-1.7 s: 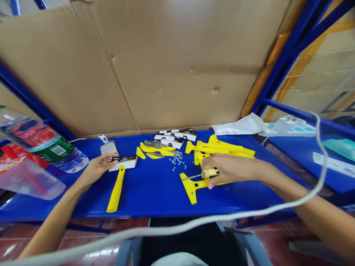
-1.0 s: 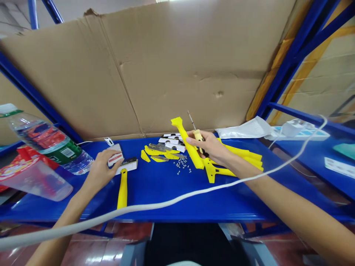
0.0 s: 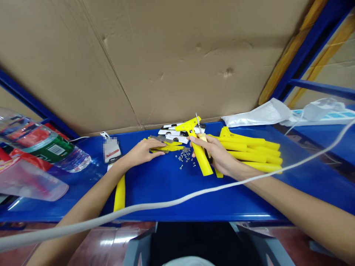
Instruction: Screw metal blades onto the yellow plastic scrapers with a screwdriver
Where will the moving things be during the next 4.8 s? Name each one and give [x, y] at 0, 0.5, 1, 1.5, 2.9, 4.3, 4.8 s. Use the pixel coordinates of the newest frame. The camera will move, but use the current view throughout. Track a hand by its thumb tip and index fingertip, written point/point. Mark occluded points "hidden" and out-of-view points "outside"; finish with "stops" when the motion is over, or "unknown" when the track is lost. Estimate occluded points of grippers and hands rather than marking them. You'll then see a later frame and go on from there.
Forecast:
screwdriver with pale yellow handle: [201, 135] [200, 136] [200, 135] [199, 135] [200, 138] [196, 140] [194, 143]
yellow plastic scraper body: [197, 146] [198, 149] [198, 150] [199, 150] [201, 153] [197, 155] [195, 157]
metal scraper blade: [158, 139] [164, 141] [161, 140] [148, 113] [154, 123] [144, 120] [171, 124]
left hand: [165, 153]/[169, 147] [165, 153]/[168, 148] [160, 143]/[163, 143] [146, 108]/[142, 102] [152, 129]/[150, 126] [146, 129]/[145, 117] [172, 129]/[170, 127]
right hand: [188, 138]/[190, 140] [187, 140]/[190, 142] [187, 140]/[190, 142] [188, 138]/[191, 146] [184, 144]/[192, 146] [182, 148]/[190, 149] [181, 153]/[187, 152]

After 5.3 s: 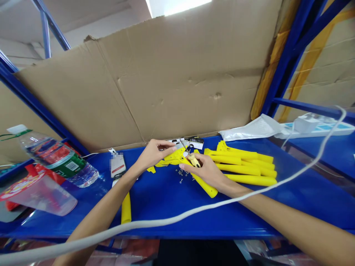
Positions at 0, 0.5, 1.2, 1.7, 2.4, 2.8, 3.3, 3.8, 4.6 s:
screwdriver with pale yellow handle: [191, 157] [191, 157] [200, 155] [215, 140] [207, 147] [201, 153] [197, 154] [195, 156] [195, 160]
yellow plastic scraper body: [194, 173] [196, 173] [205, 177] [212, 166] [207, 171] [203, 174] [201, 175] [202, 177] [200, 178]
metal scraper blade: [175, 148] [177, 148] [188, 154] [199, 139] [192, 146] [187, 152] [189, 150] hidden hidden
yellow plastic clamp plate: hidden hidden hidden [165, 162] [158, 143] [181, 146] [183, 151] [184, 155] [182, 158]
left hand: [178, 149]/[179, 147] [179, 152]/[179, 149] [185, 161]/[187, 151] [170, 169]/[170, 161] [156, 137]/[156, 139] [173, 149]/[172, 147] [181, 158]/[178, 155] [181, 163]/[185, 153] [181, 162]/[181, 157]
right hand: [179, 165]/[188, 167] [180, 162]/[187, 163] [184, 154]/[189, 162] [198, 138]/[202, 148] [191, 146]/[196, 155] [185, 153]/[189, 159] [183, 156]/[186, 162] [183, 156]/[185, 165] [182, 161]/[183, 166]

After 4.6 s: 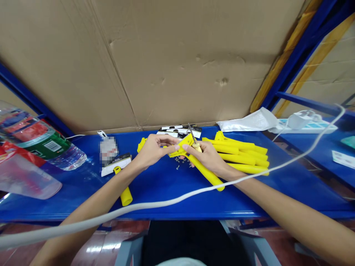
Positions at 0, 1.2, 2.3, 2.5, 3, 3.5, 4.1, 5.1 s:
screwdriver with pale yellow handle: [196, 146] [197, 145] [198, 145] [197, 144] [199, 145] [201, 146] [202, 145] [204, 144]
left hand: [182, 148]/[181, 144] [182, 142]/[178, 139] [181, 139]/[179, 135] [181, 140]/[179, 135] [182, 141]/[180, 136] [183, 141]/[182, 135] [180, 138]/[181, 135] [178, 134]/[180, 137]

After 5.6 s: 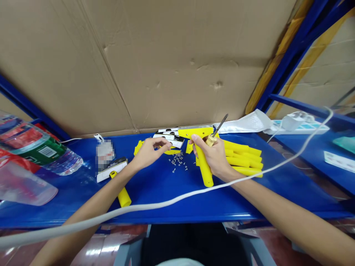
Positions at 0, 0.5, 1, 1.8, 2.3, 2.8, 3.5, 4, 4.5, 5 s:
screwdriver with pale yellow handle: [212, 138] [207, 140] [198, 146] [197, 147] [202, 144] [198, 147] [187, 156] [188, 155] [189, 152] [197, 147]
yellow plastic scraper body: [202, 157] [201, 161] [195, 166] [199, 170] [199, 165] [197, 169] [195, 177] [195, 177] [197, 176] [197, 171]
yellow plastic clamp plate: [196, 133] [191, 136] [180, 145] [183, 146] [187, 141] [182, 146] [173, 161] [177, 157] [179, 154] [186, 146]
left hand: [174, 146]/[171, 149] [178, 173]/[175, 171] [169, 144]/[167, 146] [175, 155]/[179, 153] [168, 141]/[171, 138] [170, 158]/[169, 159] [177, 156]/[179, 157] [171, 159]/[185, 162] [174, 156]/[184, 159] [180, 155]/[187, 144]
right hand: [191, 135]/[190, 144] [187, 139]/[187, 148] [180, 147]/[181, 156] [178, 147]/[181, 156] [183, 142]/[184, 146] [178, 148]/[182, 154] [170, 167]/[175, 169] [170, 162]/[175, 165] [173, 158]/[176, 162] [178, 149]/[182, 152]

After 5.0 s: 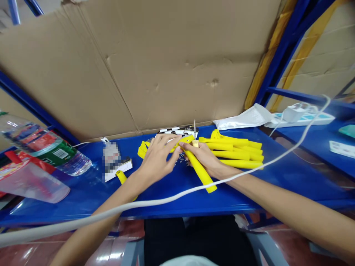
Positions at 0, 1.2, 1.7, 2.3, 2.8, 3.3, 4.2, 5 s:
screwdriver with pale yellow handle: [195, 142] [202, 137] [182, 163] [181, 162] [192, 142] [191, 142] [180, 125] [194, 154]
yellow plastic scraper body: [196, 164] [171, 144] [141, 138] [146, 145] [152, 148] [157, 155] [153, 149] [147, 143]
metal scraper blade: hidden hidden [151, 111] [157, 117] [167, 126] [175, 131] hidden hidden
yellow plastic clamp plate: [185, 141] [177, 128] [151, 117] [156, 123] [166, 130] [173, 137] [166, 130] [155, 124]
white and black blade sleeve: hidden hidden hidden hidden [180, 136] [182, 136] [168, 126] [157, 120]
left hand: [180, 150]/[186, 139] [180, 139]/[178, 129] [145, 129]/[146, 120] [151, 137]/[150, 125] [160, 138]/[161, 130] [169, 147]/[169, 137] [162, 138]/[163, 131] [151, 132]/[153, 124]
right hand: [177, 144]/[182, 148] [184, 139]/[179, 134] [176, 169]/[174, 164] [176, 166]/[175, 166] [181, 142]/[183, 142] [181, 144]/[183, 143] [170, 137]/[178, 131] [197, 159]/[197, 157]

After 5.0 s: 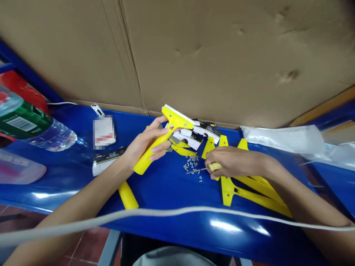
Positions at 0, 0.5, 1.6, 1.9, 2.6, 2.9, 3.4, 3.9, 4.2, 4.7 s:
screwdriver with pale yellow handle: [211, 168] hidden [204, 133] [204, 128] [232, 108] [203, 165] [189, 167] [199, 131] [199, 131] [204, 126]
yellow plastic scraper body: [158, 145] [161, 149] [168, 166] [168, 165] [164, 157] [162, 154] [158, 148] [166, 159] [167, 162] [167, 164]
yellow plastic clamp plate: [177, 119] [183, 124] [197, 143] [197, 144] [190, 133] [180, 130] [173, 124] [189, 138] [191, 142] [198, 144]
white and black blade sleeve: [180, 114] [187, 118] hidden hidden hidden hidden hidden hidden hidden hidden
left hand: [169, 131]/[172, 117] [173, 134]/[174, 124] [189, 153]/[187, 140] [189, 154]/[186, 141] [180, 142]/[178, 131] [176, 138]/[175, 128] [171, 134]/[170, 121] [185, 145]/[182, 133] [186, 150]/[185, 138] [185, 150]/[187, 138]

